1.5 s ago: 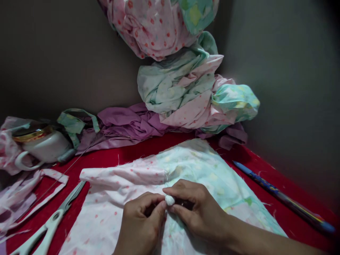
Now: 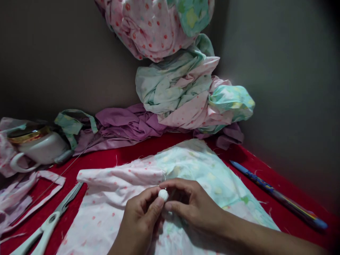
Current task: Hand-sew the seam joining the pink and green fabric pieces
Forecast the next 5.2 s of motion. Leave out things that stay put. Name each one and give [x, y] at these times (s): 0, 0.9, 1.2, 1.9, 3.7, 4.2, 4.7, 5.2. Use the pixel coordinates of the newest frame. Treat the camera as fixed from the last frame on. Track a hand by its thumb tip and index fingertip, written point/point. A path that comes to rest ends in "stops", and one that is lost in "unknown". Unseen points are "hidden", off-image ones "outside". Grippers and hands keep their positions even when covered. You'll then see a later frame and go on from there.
small white thread ball: [163, 195] [168, 194] [168, 197] [169, 193] [223, 156] stops
blue pen: [274, 193] [274, 193] [274, 193] [274, 193] hidden [45, 218] outside outside
left hand: [166, 195]/[169, 195] [163, 197]/[162, 202] [166, 201]/[167, 207] [158, 203]/[155, 209] [158, 202]/[154, 210] unknown
right hand: [166, 204]/[159, 189] [166, 202]/[162, 192] [169, 203]/[164, 196] [164, 206]/[167, 190] unknown

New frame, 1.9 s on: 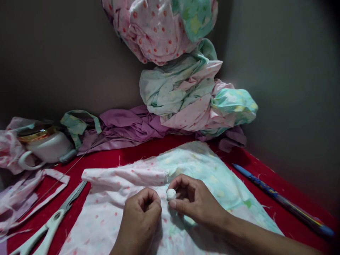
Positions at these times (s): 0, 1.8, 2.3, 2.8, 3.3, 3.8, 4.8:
small white thread ball: [171, 194] [225, 159] stops
blue pen: [279, 198] hidden [48, 216] outside stops
length of white sewing thread: hidden hidden hidden hidden [161, 188] [172, 172] [181, 169]

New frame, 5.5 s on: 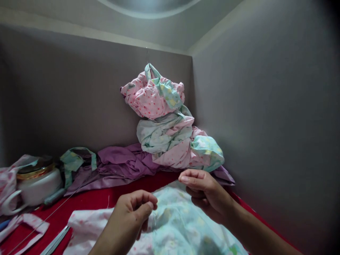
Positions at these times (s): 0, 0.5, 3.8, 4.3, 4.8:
left hand: [155, 202]/[156, 205] [157, 203]/[157, 195] [171, 121]/[168, 126] [176, 90]/[173, 85] [173, 151]/[170, 158]
right hand: [180, 178]/[184, 182] [178, 196]/[178, 196] unknown

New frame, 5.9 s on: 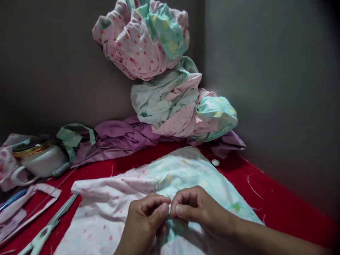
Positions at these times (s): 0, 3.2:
length of white sewing thread: [170, 203] [166, 196]
right hand: [174, 211]/[173, 218] [163, 193]/[167, 200]

